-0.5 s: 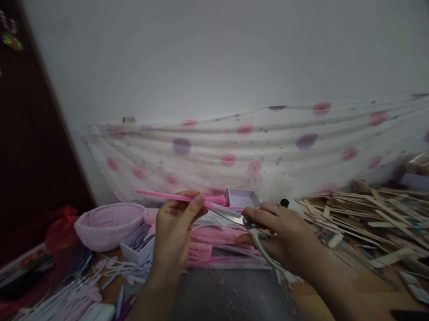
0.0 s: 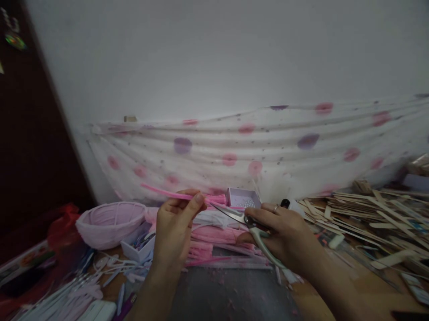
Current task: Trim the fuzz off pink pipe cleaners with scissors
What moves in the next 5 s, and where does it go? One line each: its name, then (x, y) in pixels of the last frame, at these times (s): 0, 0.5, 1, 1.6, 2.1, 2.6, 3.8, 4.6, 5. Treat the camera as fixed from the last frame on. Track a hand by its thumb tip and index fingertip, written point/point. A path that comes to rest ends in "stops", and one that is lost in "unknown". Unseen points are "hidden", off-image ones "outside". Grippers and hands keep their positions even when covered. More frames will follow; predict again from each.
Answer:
white-handled scissors: (248, 220) (259, 214) (261, 213) (259, 212) (261, 222) (264, 228) (246, 217) stops
pink pipe cleaner: (189, 198) (191, 196) (205, 204) (209, 205) (225, 216) (214, 213) (194, 197) stops
left hand: (203, 193)/(197, 193) (205, 193)/(199, 195) (223, 200)/(218, 204) (227, 201)/(220, 205) (231, 204)/(223, 218) (199, 190)/(191, 196) (197, 192)/(192, 196) (196, 191)/(190, 195) (195, 192)/(189, 196)
right hand: (240, 234)/(244, 221) (248, 226)/(249, 205) (247, 219)/(248, 205) (244, 229)/(244, 213) (247, 244)/(247, 228) (251, 257)/(252, 236) (241, 225)/(239, 204) (239, 227)/(239, 207) (239, 227)/(242, 211)

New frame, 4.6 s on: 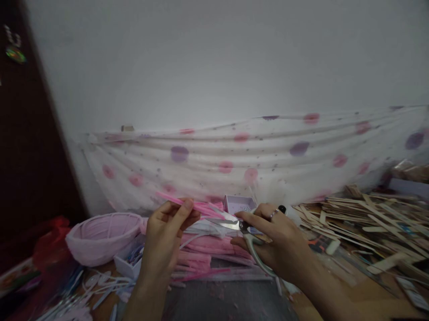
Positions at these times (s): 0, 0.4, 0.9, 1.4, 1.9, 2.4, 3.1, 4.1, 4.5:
white-handled scissors: (243, 227) (243, 227) (242, 228) (242, 227) (243, 227) (251, 227) (246, 229) (246, 229) (255, 225)
left hand: (194, 201)/(188, 205) (192, 202)/(186, 206) (193, 200)/(186, 204) (191, 199)/(185, 200) (190, 198)/(184, 200) (193, 202)/(186, 195) (204, 206)/(199, 206) (201, 203)/(197, 206) (196, 199)/(190, 206)
right hand: (237, 236)/(236, 216) (236, 236)/(239, 219) (235, 238)/(238, 222) (234, 239)/(238, 223) (236, 239)/(239, 223) (243, 243)/(241, 216) (240, 243)/(238, 217) (240, 240)/(242, 221) (244, 238)/(247, 219)

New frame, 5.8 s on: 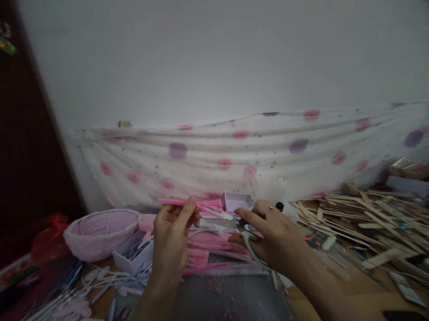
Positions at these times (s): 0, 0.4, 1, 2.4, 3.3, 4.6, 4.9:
white-handled scissors: (241, 225) (241, 225) (241, 228) (243, 227) (242, 229) (244, 230) (248, 219)
pink pipe cleaner: (192, 204) (192, 204) (192, 203) (203, 206) (197, 203) (199, 203) (193, 200)
left hand: (199, 198)/(189, 205) (197, 196)/(188, 203) (189, 194)/(188, 202) (199, 199)/(198, 202) (199, 200)/(193, 194) (199, 201)/(191, 195) (197, 198)/(187, 190)
right hand: (233, 234)/(238, 214) (233, 234)/(238, 216) (233, 233)/(237, 224) (235, 233)/(239, 223) (237, 245)/(237, 231) (232, 239)/(239, 230) (238, 241)/(238, 211)

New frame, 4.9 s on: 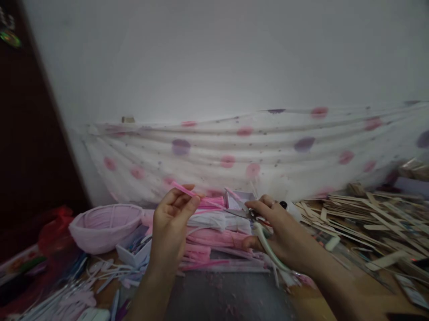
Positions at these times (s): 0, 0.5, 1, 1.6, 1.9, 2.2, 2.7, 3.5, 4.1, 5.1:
white-handled scissors: (252, 218) (248, 225) (248, 226) (261, 218) (255, 218) (243, 223) (246, 224) (252, 219) (253, 219) (252, 215)
pink pipe cleaner: (197, 196) (202, 200) (202, 199) (206, 201) (188, 201) (180, 207) (186, 202) (198, 208) (213, 212) (197, 203)
left hand: (200, 195)/(191, 187) (203, 197)/(194, 194) (202, 196)/(193, 192) (207, 199)/(198, 194) (195, 201)/(189, 204) (202, 204)/(202, 206) (194, 196)/(196, 201) (216, 213)/(210, 218) (230, 218)/(227, 220) (221, 211)/(214, 208)
right hand: (241, 238)/(241, 209) (236, 243)/(239, 222) (237, 239)/(242, 224) (242, 230)/(243, 222) (249, 240)/(242, 220) (246, 230)/(240, 215) (256, 229)/(244, 221) (259, 224)/(249, 215) (262, 222)/(249, 215) (252, 227)/(250, 215)

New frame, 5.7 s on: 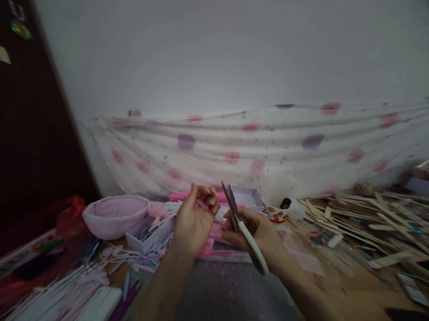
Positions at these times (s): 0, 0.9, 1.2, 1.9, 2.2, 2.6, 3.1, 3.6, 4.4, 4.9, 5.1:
white-handled scissors: (237, 221) (257, 209) (269, 211) (251, 214) (243, 218) (243, 218) (244, 219) (247, 220) (241, 220) stops
pink pipe cleaner: (204, 205) (208, 196) (210, 203) (210, 199) (207, 196) (209, 195) (209, 195) (205, 196) (209, 197) stops
left hand: (195, 183)/(205, 193) (195, 182)/(191, 189) (198, 186)/(192, 193) (192, 181)/(191, 190) (192, 183)/(191, 192) (194, 183)/(193, 192) (191, 182)/(189, 189) (184, 179)/(180, 188) (193, 184)/(194, 195) stops
right hand: (223, 241)/(226, 222) (239, 224)/(242, 212) (248, 230)/(252, 216) (243, 232)/(244, 209) (236, 231)/(237, 213) (237, 227)/(239, 217) (237, 227)/(240, 218) (235, 239)/(235, 213) (231, 234)/(232, 210) (233, 230)/(238, 218) (234, 230)/(239, 219)

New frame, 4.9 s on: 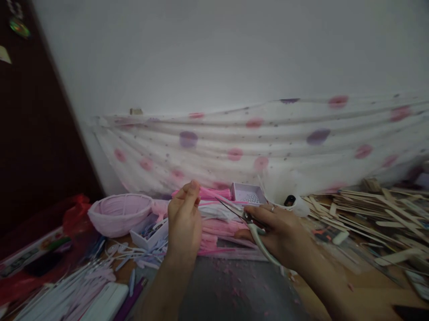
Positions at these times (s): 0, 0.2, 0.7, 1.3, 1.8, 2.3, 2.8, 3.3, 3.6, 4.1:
white-handled scissors: (248, 219) (247, 220) (247, 217) (262, 220) (273, 219) (289, 197) (255, 218) (259, 209) (272, 205) (274, 204)
pink pipe cleaner: (213, 194) (213, 196) (211, 192) (215, 203) (227, 201) (234, 212) (224, 204) (223, 201) (229, 200) (230, 208)
left hand: (196, 181)/(196, 193) (196, 181)/(196, 193) (196, 181)/(196, 189) (208, 185)/(209, 189) (225, 201)/(224, 206) (231, 193)/(232, 201) (215, 186)/(213, 195) (212, 184)/(210, 193) (217, 188)/(216, 191) (216, 192)/(214, 199)
right hand: (237, 229)/(242, 216) (238, 229)/(243, 218) (240, 226)/(243, 217) (263, 236)/(252, 210) (285, 228)/(267, 215) (270, 203)/(270, 200) (240, 232)/(240, 217) (245, 223)/(245, 210) (257, 217)/(254, 205) (260, 211)/(257, 206)

